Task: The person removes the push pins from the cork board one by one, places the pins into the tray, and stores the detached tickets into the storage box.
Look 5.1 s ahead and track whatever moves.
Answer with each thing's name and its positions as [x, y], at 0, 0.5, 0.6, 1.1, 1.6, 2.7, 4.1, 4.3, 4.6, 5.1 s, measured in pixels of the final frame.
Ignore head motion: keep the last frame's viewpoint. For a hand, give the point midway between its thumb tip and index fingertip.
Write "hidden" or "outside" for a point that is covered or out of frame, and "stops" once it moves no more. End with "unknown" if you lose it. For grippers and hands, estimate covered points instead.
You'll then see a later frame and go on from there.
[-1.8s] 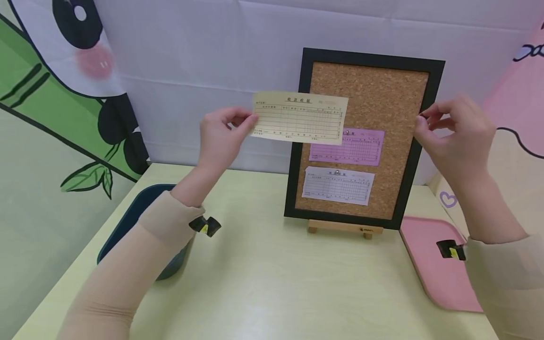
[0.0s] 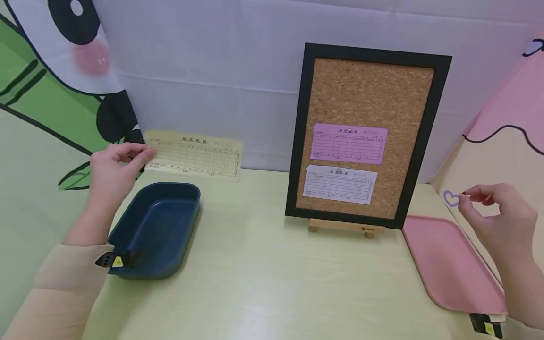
pale yellow ticket: [194, 155] [178, 169] [177, 170] [165, 181] [157, 197] [153, 227] [166, 233] stops
small metal push pin: [462, 194] [459, 205] [459, 206] [453, 217] [452, 224] [437, 247] stops
left hand: [147, 152] [131, 159] [130, 160] [123, 163] [125, 175] [141, 197] [162, 203] [163, 202] [164, 199] [177, 187]
right hand: [457, 195] [452, 207] [452, 209] [447, 219] [445, 227] [430, 248] [424, 249] [426, 247] [432, 242] [438, 227]

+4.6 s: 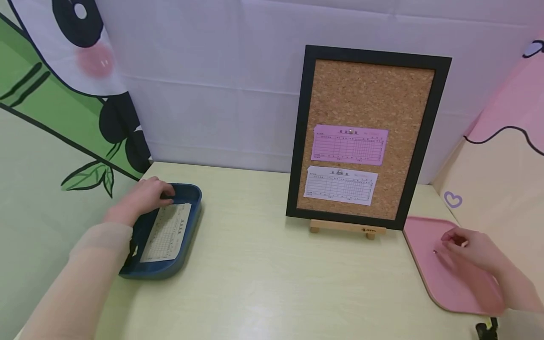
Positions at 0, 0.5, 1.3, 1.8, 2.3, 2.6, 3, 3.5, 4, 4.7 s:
left hand: [167, 199] [179, 187] [196, 168] [219, 168] [252, 161] [270, 160] [292, 153] [308, 145] [311, 136] [313, 134]
right hand: [433, 243] [440, 228] [439, 207] [434, 192] [417, 179] [405, 171] [386, 156] [362, 143] [348, 135] [344, 132]

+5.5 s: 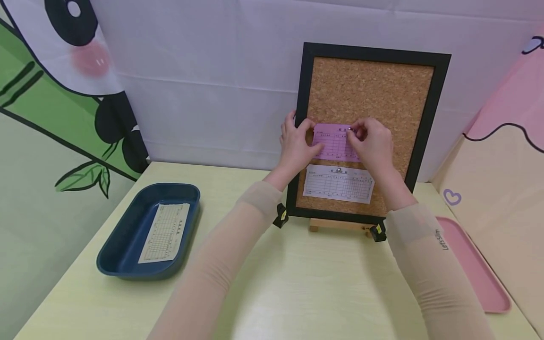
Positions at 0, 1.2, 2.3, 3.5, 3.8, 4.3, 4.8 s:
pink ticket: [346, 144] [345, 144] [344, 144] [340, 143] [338, 145] [336, 154] [324, 156]
small metal push pin: [350, 129] [350, 129] [350, 130] [365, 137] [373, 142] [392, 152] [410, 160]
left hand: [312, 137] [310, 138] [309, 137] [301, 138] [301, 140] [294, 148] [280, 151]
right hand: [343, 130] [344, 131] [345, 130] [361, 138] [369, 141] [387, 153] [407, 161]

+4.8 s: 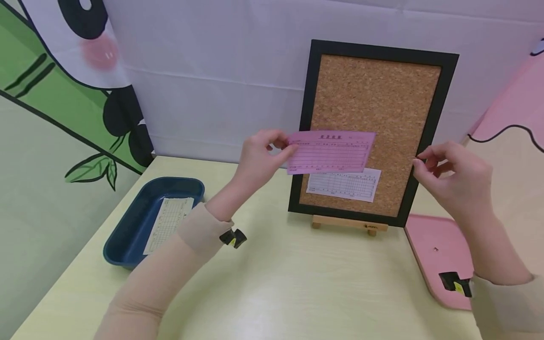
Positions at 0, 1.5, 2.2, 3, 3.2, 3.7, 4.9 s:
pink ticket: [330, 153] [252, 170] [204, 174] [173, 179] [166, 183] [156, 198] [170, 219]
small metal push pin: [416, 159] [456, 198] [453, 214] [453, 221] [452, 223] [450, 228] [439, 241]
left hand: [287, 148] [210, 159] [161, 162] [134, 163] [132, 165] [134, 172] [162, 192]
right hand: [412, 160] [450, 202] [448, 218] [448, 225] [447, 228] [444, 231] [431, 242]

